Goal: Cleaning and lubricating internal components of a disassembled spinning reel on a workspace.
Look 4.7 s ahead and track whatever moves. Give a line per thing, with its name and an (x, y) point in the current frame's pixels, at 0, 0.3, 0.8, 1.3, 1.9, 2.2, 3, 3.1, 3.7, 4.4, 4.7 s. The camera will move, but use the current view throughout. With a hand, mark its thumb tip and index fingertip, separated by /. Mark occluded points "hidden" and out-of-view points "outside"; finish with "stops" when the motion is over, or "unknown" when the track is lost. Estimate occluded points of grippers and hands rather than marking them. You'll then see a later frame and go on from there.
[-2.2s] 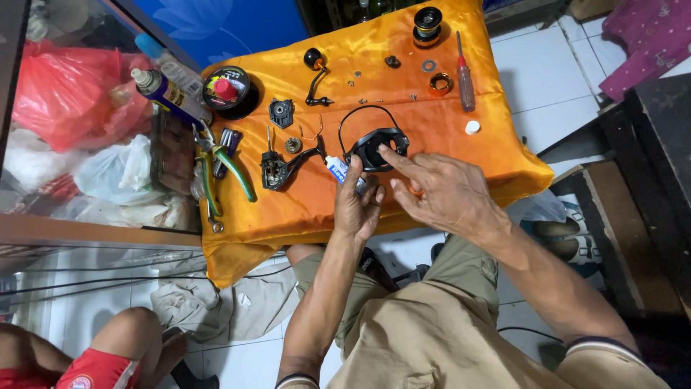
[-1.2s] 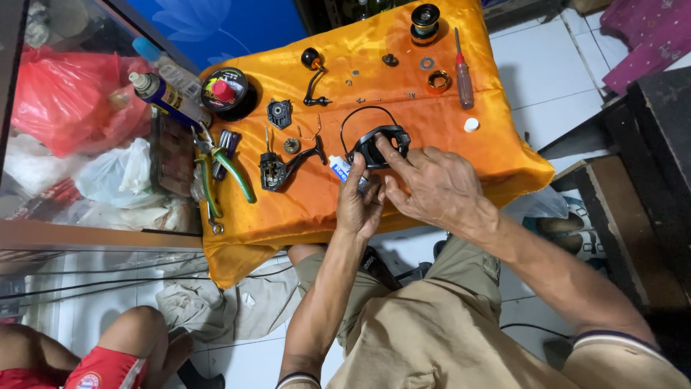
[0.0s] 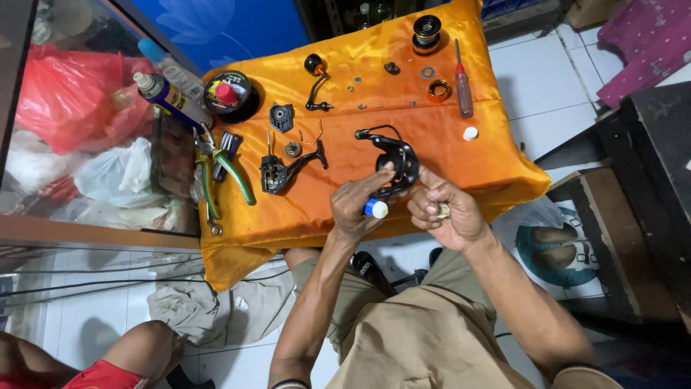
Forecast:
black reel rotor with bail wire: (397, 165) (398, 172) (401, 178) (396, 181) (394, 180) (400, 183) (387, 170) (382, 160) (359, 72) (355, 52) (363, 52)
blue and white grease tube: (375, 207) (375, 214) (377, 221) (369, 225) (364, 225) (371, 227) (386, 213) (384, 204) (359, 167) (352, 165) (353, 163)
crumpled white tissue: (443, 210) (446, 214) (458, 219) (455, 187) (432, 222) (427, 226) (427, 159) (425, 148) (399, 53) (405, 51) (407, 51)
left hand: (397, 199)/(392, 178) (395, 207)/(396, 182) (398, 218)/(398, 190) (390, 215)/(391, 190) (398, 210)/(388, 191) (397, 218)/(396, 196) (381, 189)/(402, 180) (376, 178)/(397, 171) (379, 151)/(358, 134) (363, 153)/(367, 143) (365, 153)/(369, 143)
right hand: (430, 197)/(405, 171) (437, 199)/(411, 185) (456, 201)/(416, 182) (455, 184)/(452, 139) (435, 206)/(411, 171) (425, 206)/(405, 200) (395, 159)/(393, 142) (395, 154)/(392, 132) (378, 59)/(382, 51) (362, 43)/(376, 44) (389, 57)/(405, 24)

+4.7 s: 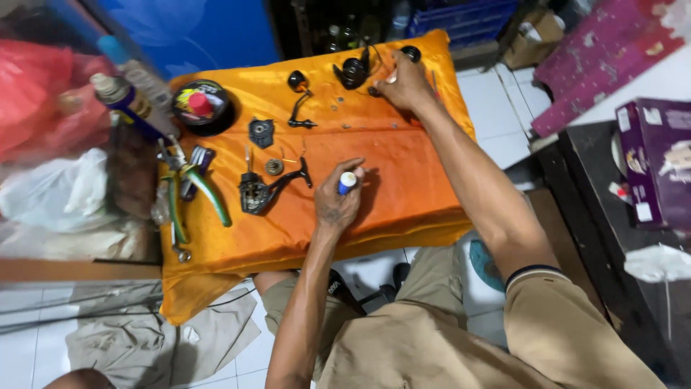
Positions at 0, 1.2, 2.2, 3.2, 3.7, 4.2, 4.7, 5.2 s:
blue and white grease tube: (347, 183) (348, 181) (350, 198) (347, 211) (349, 209) (352, 206) (349, 202) (344, 206)
crumpled white tissue: (392, 77) (396, 98) (401, 188) (403, 197) (401, 193) (404, 202) (401, 192) (421, 195)
small round black drag knob: (374, 91) (374, 91) (376, 175) (379, 197) (383, 205) (381, 208) (378, 207) (372, 206)
left hand: (360, 173)/(362, 163) (365, 172)/(368, 163) (372, 183)/(372, 159) (372, 204)/(378, 191) (373, 205)/(385, 203) (373, 198)/(388, 211) (370, 199)/(381, 212) (365, 198)/(381, 204)
right hand: (375, 81)/(390, 52) (386, 106)/(390, 84) (381, 188)/(408, 147) (393, 202)/(395, 157) (390, 201)/(384, 156) (392, 208)/(386, 162) (382, 197)/(378, 161) (401, 196)/(391, 173)

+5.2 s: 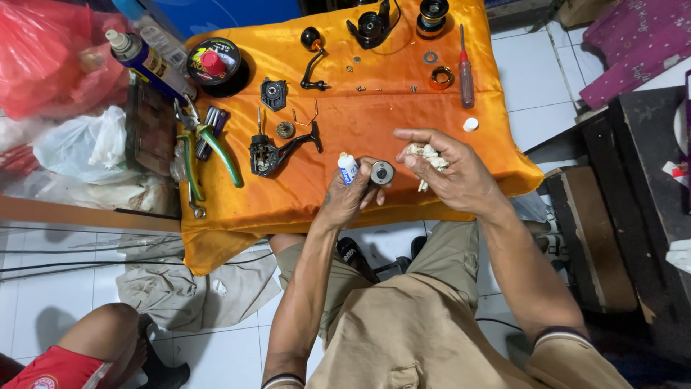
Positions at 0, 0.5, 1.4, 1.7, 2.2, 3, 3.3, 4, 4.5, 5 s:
blue and white grease tube: (348, 169) (352, 169) (352, 166) (352, 164) (344, 162) (345, 168) (347, 173) (344, 177) (347, 188) (344, 192)
crumpled white tissue: (426, 159) (414, 165) (413, 164) (411, 158) (422, 159) (416, 173) (429, 173) (412, 175) (398, 177) (396, 175)
small round black drag knob: (381, 172) (385, 177) (384, 177) (386, 173) (377, 154) (383, 156) (387, 159) stops
left hand: (369, 162)/(387, 168) (374, 164)/(388, 181) (376, 164)/(380, 181) (377, 162)/(383, 174) (363, 154)/(378, 149) (374, 165)/(379, 153) (382, 168)/(379, 153) (386, 167)/(378, 154) (387, 170)/(381, 163) (385, 168)/(380, 159)
right hand: (405, 159)/(396, 134) (399, 170)/(382, 137) (400, 167)/(381, 140) (397, 160)/(383, 125) (402, 163)/(402, 137) (393, 170)/(396, 147) (400, 170)/(397, 161) (398, 180)/(378, 155) (396, 169)/(394, 150) (391, 177)/(390, 155)

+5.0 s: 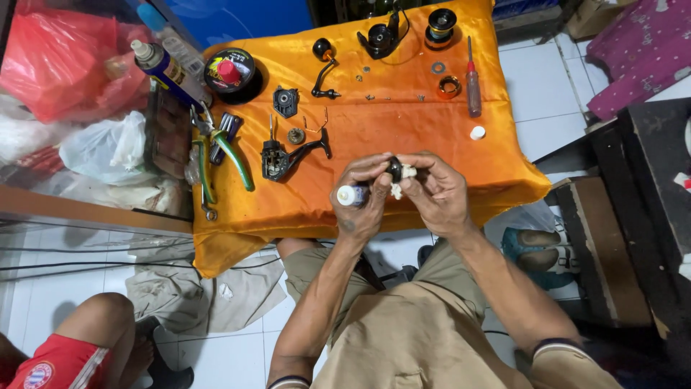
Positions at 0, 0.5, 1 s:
blue and white grease tube: (352, 196) (347, 198) (341, 184)
crumpled white tissue: (403, 180) (399, 179) (379, 173)
small round black drag knob: (394, 169) (387, 173) (373, 163)
left hand: (392, 173)/(388, 164) (384, 177)/(380, 172) (369, 170)/(371, 163)
right hand: (398, 182)/(397, 161) (393, 178)/(391, 164) (375, 172)/(382, 160)

